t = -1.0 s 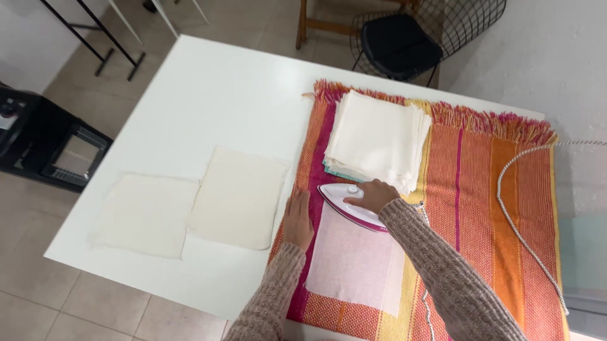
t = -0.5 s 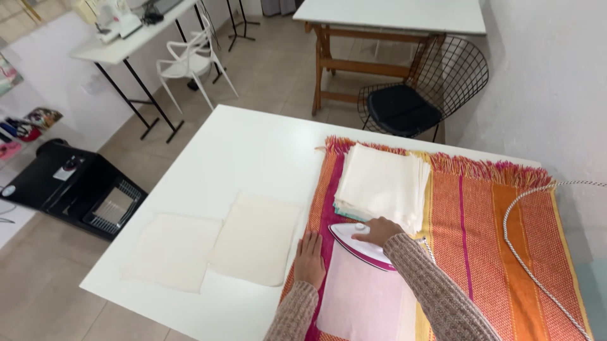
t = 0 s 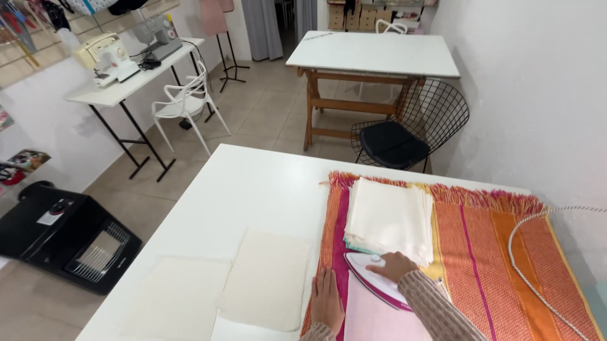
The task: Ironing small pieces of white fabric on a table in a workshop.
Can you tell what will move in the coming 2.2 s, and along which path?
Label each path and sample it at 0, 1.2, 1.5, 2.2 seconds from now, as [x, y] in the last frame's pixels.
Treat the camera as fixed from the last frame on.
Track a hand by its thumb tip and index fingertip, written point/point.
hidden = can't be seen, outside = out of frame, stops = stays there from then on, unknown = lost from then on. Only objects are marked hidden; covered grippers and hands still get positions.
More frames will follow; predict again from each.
left hand: [337, 295]/[332, 272] [338, 298]/[331, 273] [339, 298]/[332, 273] [345, 292]/[344, 268]
right hand: [366, 269]/[380, 261] [354, 267]/[367, 262] [357, 268]/[367, 261] [372, 276]/[391, 278]

